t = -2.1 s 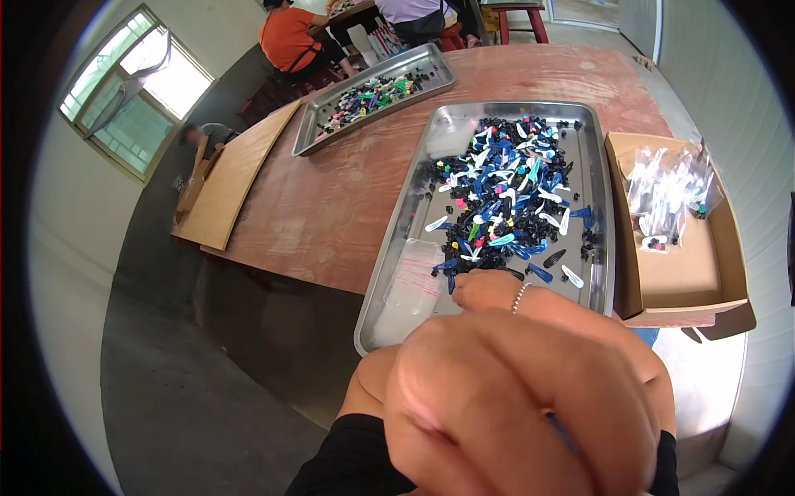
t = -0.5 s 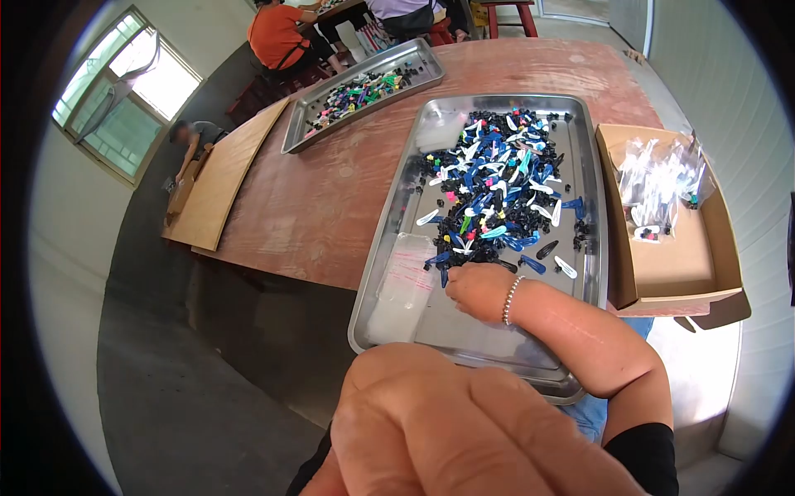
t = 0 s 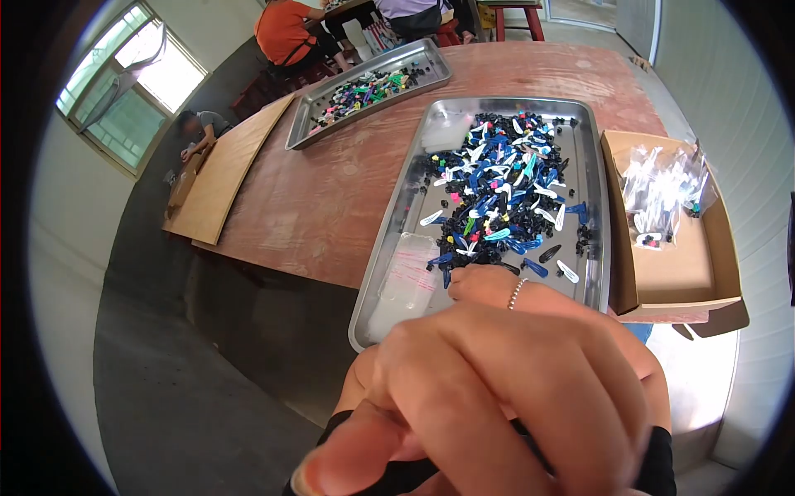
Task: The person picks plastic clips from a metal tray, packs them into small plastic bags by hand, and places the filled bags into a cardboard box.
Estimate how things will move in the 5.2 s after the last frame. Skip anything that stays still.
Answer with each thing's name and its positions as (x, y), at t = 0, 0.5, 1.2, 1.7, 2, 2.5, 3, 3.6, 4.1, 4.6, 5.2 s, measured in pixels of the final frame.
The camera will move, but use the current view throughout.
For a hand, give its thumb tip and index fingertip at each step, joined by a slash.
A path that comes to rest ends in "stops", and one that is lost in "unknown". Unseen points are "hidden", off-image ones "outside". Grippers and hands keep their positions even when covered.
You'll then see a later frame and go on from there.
small clear plastic bag: hidden hidden hidden hidden hidden hidden hidden hidden (426, 206) (431, 210) (440, 247)
left hand: (289, 478)/outside (348, 489)/outside outside outside outside (537, 464)/(540, 464) (604, 487)/(593, 478) (459, 199)/(461, 194) (444, 218)/(437, 208) (437, 227)/(432, 205) (407, 249)/(409, 241)
right hand: (466, 304)/(464, 298) (462, 306)/(461, 300) (466, 302)/(463, 300) (466, 306)/(465, 300) (462, 303)/(461, 299) (466, 305)/(464, 295) (464, 304)/(464, 295) (425, 340)/(413, 322) (507, 213)/(505, 210) (446, 285)/(442, 268) (474, 271)/(473, 269)

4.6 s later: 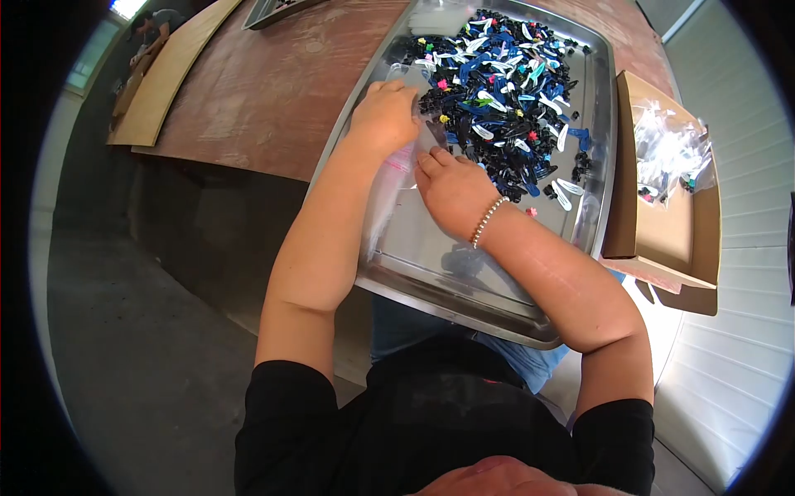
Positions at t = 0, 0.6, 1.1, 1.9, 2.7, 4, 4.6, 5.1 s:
small clear plastic bag: (411, 94) (419, 138) (442, 113) (483, 116) (480, 123) (475, 118) (488, 127) (487, 136)
left hand: (416, 115)/(414, 89) (378, 135)/(380, 126) (388, 170)/(375, 156) (486, 125)/(487, 127) (477, 146)/(479, 147) (481, 153)/(481, 151) (471, 162)/(487, 146) (485, 186)/(500, 149)
right hand: (421, 185)/(418, 164) (457, 173)/(455, 170) (463, 145)/(464, 144) (504, 106)/(501, 79) (502, 118)/(501, 109) (489, 136)/(488, 132) (486, 142)/(480, 138) (476, 160)/(473, 155)

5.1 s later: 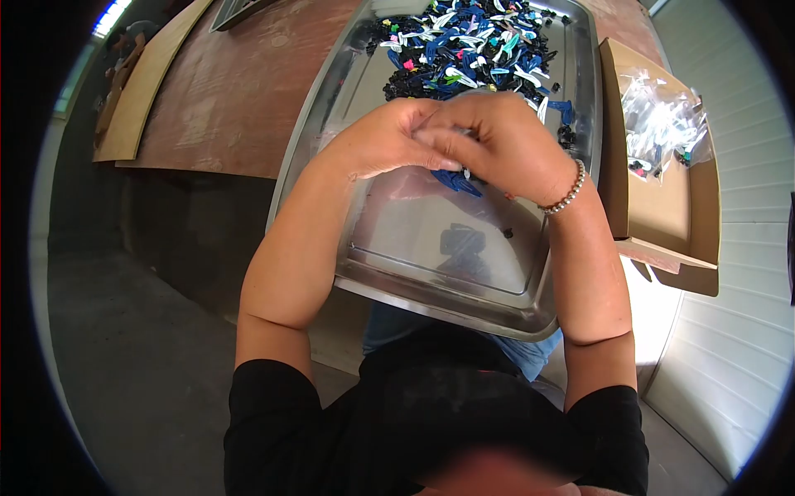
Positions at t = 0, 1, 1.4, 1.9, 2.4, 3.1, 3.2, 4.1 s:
small clear plastic bag: (450, 114) (432, 82) (438, 90) (444, 97) (430, 74) stops
small black clip: hidden (461, 119) (473, 87) (473, 82) hidden hidden hidden hidden
left hand: (453, 169)/(468, 128) (432, 122)/(434, 97) (437, 133)/(441, 102) (446, 146)/(454, 115) (433, 124)/(440, 97) (434, 125)/(440, 99) (434, 126)/(439, 101) (434, 117)/(437, 99)
right hand: (436, 142)/(434, 137) (474, 144)/(466, 132) (476, 99)/(468, 72) (482, 96)/(474, 72) (495, 108)/(492, 99) (497, 156)/(488, 140) (497, 145)/(491, 126) (457, 173)/(443, 154)

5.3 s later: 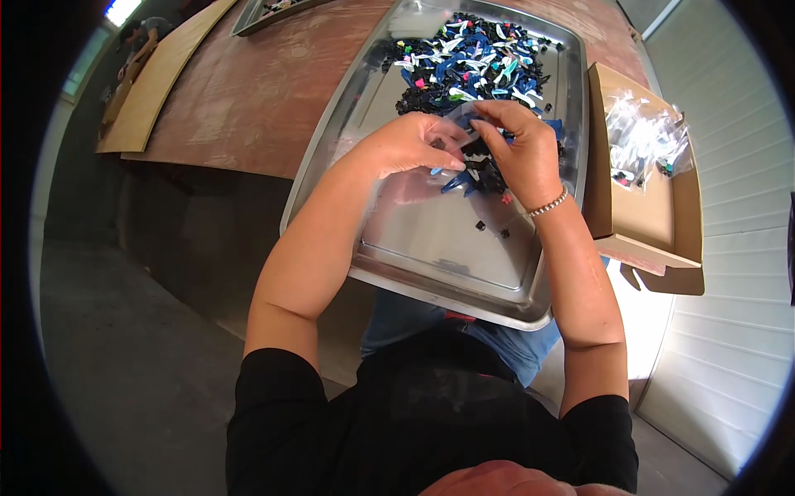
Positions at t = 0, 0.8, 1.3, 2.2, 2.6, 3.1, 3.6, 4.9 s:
small clear plastic bag: (452, 129) (429, 89) (425, 87) (428, 91) (447, 114) (453, 121) (592, 120) (656, 137)
dark blue snap clip: (470, 119) hidden hidden hidden hidden hidden (570, 131) hidden
dark blue snap clip: hidden hidden hidden (462, 156) (480, 106) (467, 135) (579, 136) hidden
left hand: (456, 169)/(465, 143) (441, 116)/(447, 108) (434, 101)/(443, 103) (437, 107)/(444, 108) (451, 135)/(451, 122) (462, 146)/(475, 133) (459, 136)/(468, 133) (453, 126)/(461, 122)
right hand: (483, 121)/(483, 106) (464, 168)/(465, 162) (465, 194)/(460, 185) (471, 173)/(472, 172) (494, 117)/(494, 111) (489, 112)/(489, 101) (637, 100)/(634, 105) (684, 113)/(686, 111)

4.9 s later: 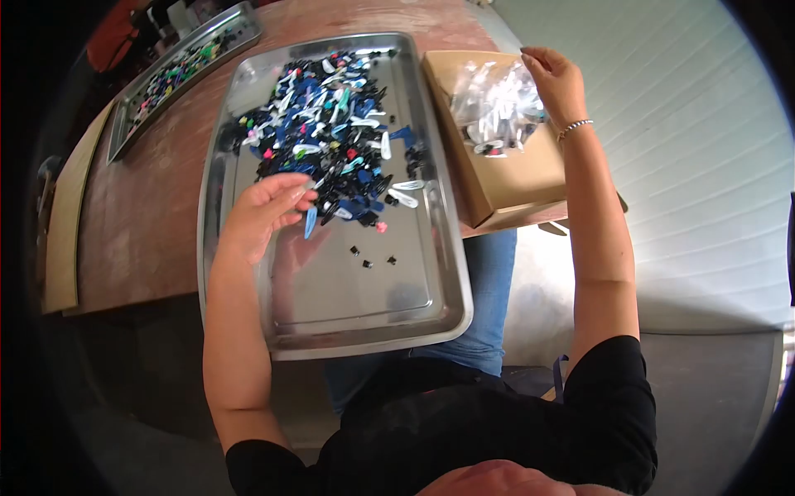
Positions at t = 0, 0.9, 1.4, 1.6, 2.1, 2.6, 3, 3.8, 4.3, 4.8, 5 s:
small clear plastic bag: hidden (255, 282) (269, 277) (268, 227) (280, 207) (281, 178) (280, 191) (287, 210) (262, 168) (271, 171) (270, 170)
left hand: (297, 189)/(306, 179) (266, 191)/(270, 190) (267, 190)/(272, 191) (266, 184)/(273, 190) (279, 195)/(282, 196) (288, 207)/(290, 189) (288, 205)/(291, 187) (309, 232)/(315, 197) (285, 195)/(276, 178) (289, 199)/(283, 182) (289, 200)/(284, 182)
right hand: (527, 57)/(529, 54) (272, 273)/(260, 266) (278, 245)/(275, 243) (283, 198)/(286, 195) (305, 185)/(279, 170) (294, 176)/(299, 167) (292, 190)/(288, 184) (271, 190)/(293, 211) (328, 191)/(327, 180) (323, 199)/(317, 192) (327, 192)/(321, 185)

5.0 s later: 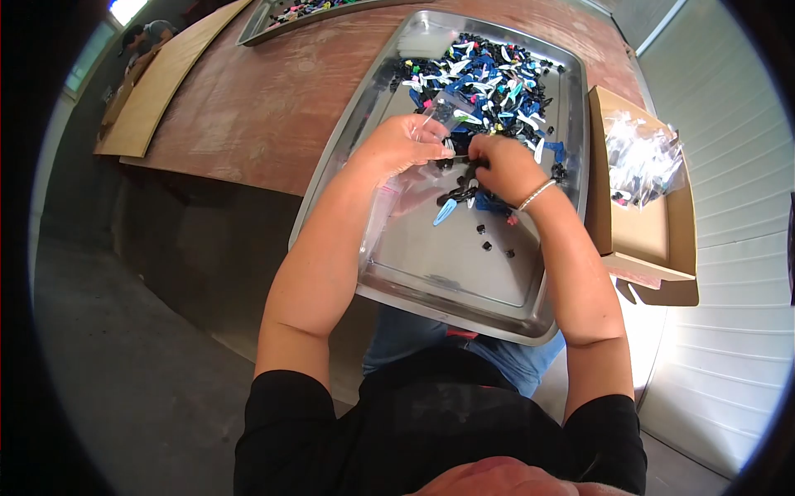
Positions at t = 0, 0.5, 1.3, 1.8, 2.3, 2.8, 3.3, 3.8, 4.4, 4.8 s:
small clear plastic bag: (440, 120) (450, 133) (417, 104) (417, 106) (446, 131) (430, 114) (419, 105) (440, 114) (457, 132) (598, 131)
black snap clip: (473, 161) (489, 123) hidden hidden hidden hidden hidden hidden hidden hidden
black snap clip: hidden hidden (467, 162) (465, 172) (467, 125) (429, 144) (419, 137) hidden hidden hidden
black snap clip: hidden hidden hidden hidden (462, 179) (462, 179) (461, 177) (475, 126) (589, 158) (637, 178)
left hand: (448, 155)/(445, 137) (452, 164)/(450, 141) (432, 119)/(443, 114) (429, 109)/(438, 114) (455, 159)/(454, 141) (443, 126)/(447, 123) (432, 114)/(438, 116) (444, 136)/(445, 129) (458, 145)/(471, 145) (460, 145)/(464, 146)
right hand: (481, 165)/(478, 157) (490, 126)/(489, 120) (483, 157)/(481, 145) (474, 177)/(466, 169) (479, 128)/(475, 118) (479, 144)/(478, 134) (470, 182)/(466, 176) (477, 135)/(481, 124) (483, 122)/(482, 114) (613, 125)/(610, 123)

